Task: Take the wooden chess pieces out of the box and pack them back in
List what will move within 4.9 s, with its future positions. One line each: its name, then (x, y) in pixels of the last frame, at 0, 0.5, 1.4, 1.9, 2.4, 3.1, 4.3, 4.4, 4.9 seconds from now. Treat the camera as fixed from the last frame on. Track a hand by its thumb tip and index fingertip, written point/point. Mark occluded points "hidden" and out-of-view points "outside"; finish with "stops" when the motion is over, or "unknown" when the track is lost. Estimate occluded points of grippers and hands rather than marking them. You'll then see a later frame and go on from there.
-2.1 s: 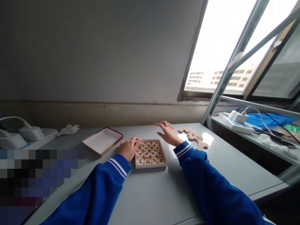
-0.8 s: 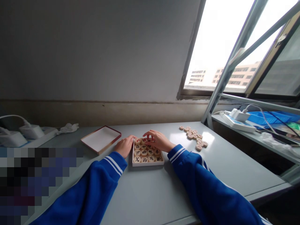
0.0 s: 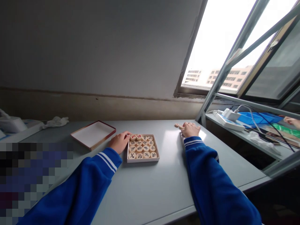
round wooden chess piece: hidden (184, 132) (144, 136) stops
round wooden chess piece: (177, 126) (177, 126) (177, 126) (177, 126) (167, 129) (150, 136) stops
round wooden chess piece: hidden hidden hidden hidden hidden hidden (179, 129) (173, 130) (132, 138)
right hand: (182, 129)/(183, 127) (184, 136)/(184, 134) (145, 138)/(144, 134) (151, 134)/(150, 133) unknown

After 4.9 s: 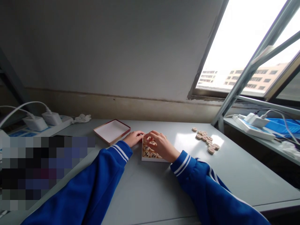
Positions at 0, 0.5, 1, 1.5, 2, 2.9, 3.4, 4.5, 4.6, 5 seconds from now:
round wooden chess piece: hidden hidden hidden (171, 132) (154, 139) stops
round wooden chess piece: hidden hidden hidden hidden hidden hidden (183, 134) (161, 139) stops
left hand: (144, 135)/(146, 135) (145, 137)/(147, 136) (144, 138)/(145, 134) (145, 138)/(140, 146) stops
right hand: (146, 142)/(144, 139) (155, 138)/(154, 136) (196, 134)/(197, 132) (172, 133)/(172, 132) (154, 141)/(153, 138) (190, 131)/(190, 126) (184, 134)/(183, 132) (160, 142)/(161, 141) (160, 141)/(160, 141) (196, 132)/(195, 127)

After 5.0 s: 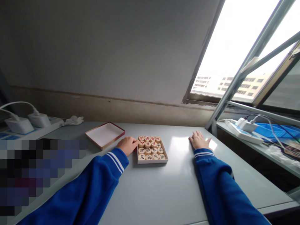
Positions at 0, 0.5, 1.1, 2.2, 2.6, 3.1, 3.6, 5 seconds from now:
round wooden chess piece: hidden (170, 137) (160, 143) stops
round wooden chess piece: hidden hidden (196, 136) (196, 136) (196, 136) (193, 134) (155, 139) (141, 149)
left hand: (138, 140)/(135, 149) (139, 140)/(136, 149) (139, 140)/(137, 149) (139, 140)/(136, 149) (139, 140)/(136, 149) (139, 140)/(137, 149) (139, 140)/(136, 149) (143, 147)/(133, 154)
right hand: (191, 136)/(189, 131) (170, 136)/(170, 135) (159, 146)/(159, 142) (161, 145)/(163, 143) (163, 144)/(164, 143) (193, 136)/(189, 134) (157, 141)/(155, 139) (167, 140)/(165, 136)

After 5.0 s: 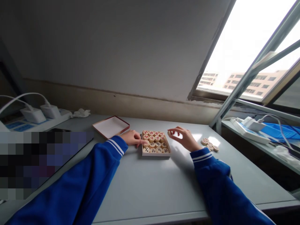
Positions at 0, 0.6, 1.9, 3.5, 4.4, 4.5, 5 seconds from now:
round wooden chess piece: (170, 133) (153, 142) (151, 140) stops
round wooden chess piece: hidden hidden (188, 133) (157, 139) stops
round wooden chess piece: hidden hidden hidden (206, 142) (164, 143) (163, 139) (163, 139)
round wooden chess piece: hidden hidden hidden hidden (199, 138) (199, 138) (192, 133)
right hand: (170, 135)/(169, 132) (154, 145)/(153, 139) (187, 133)/(186, 131) (202, 140)/(203, 140) (164, 145)/(163, 138) (170, 140)/(168, 134) (190, 133)/(192, 134)

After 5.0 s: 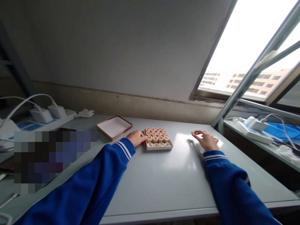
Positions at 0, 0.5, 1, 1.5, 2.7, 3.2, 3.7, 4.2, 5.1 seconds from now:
round wooden chess piece: (194, 133) (150, 142) stops
round wooden chess piece: hidden hidden hidden (199, 149) (155, 142) stops
round wooden chess piece: hidden hidden hidden hidden (210, 148) (162, 142) stops
round wooden chess piece: hidden hidden hidden hidden hidden (214, 147) (214, 147) (214, 147) (201, 144)
right hand: (192, 133)/(194, 134) (151, 145)/(150, 140) (177, 135)/(175, 133) (196, 145)/(196, 144) (208, 148)/(207, 147) (162, 143)/(161, 138) (160, 143)/(158, 141) (157, 142)/(158, 144) (197, 134)/(198, 132)

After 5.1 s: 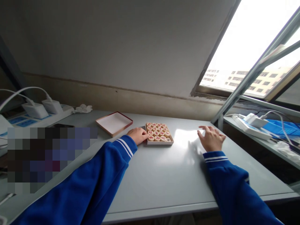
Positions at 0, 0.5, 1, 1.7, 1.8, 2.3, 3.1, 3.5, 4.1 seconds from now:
round wooden chess piece: (203, 141) (197, 140) (170, 139) (169, 138) (169, 138) hidden hidden hidden hidden
printed cardboard box lid: (114, 123) (114, 123) (114, 123) (114, 123) (114, 119) (187, 132) (156, 126) (157, 125) (165, 118)
left hand: (147, 136)/(145, 141) (148, 135)/(145, 142) (147, 135)/(144, 142) (135, 125)/(134, 117) (126, 126)/(124, 124) (165, 114)/(160, 112) (149, 118)/(147, 115) (146, 117)/(144, 117) (159, 116)/(154, 104)
right hand: (198, 131)/(199, 128) (196, 137)/(196, 138) (169, 138)/(168, 135) (171, 138)/(170, 135) (173, 137)/(172, 133) (187, 128)/(187, 113) (159, 122)/(159, 117) (164, 120)/(165, 115) (171, 116)/(173, 110)

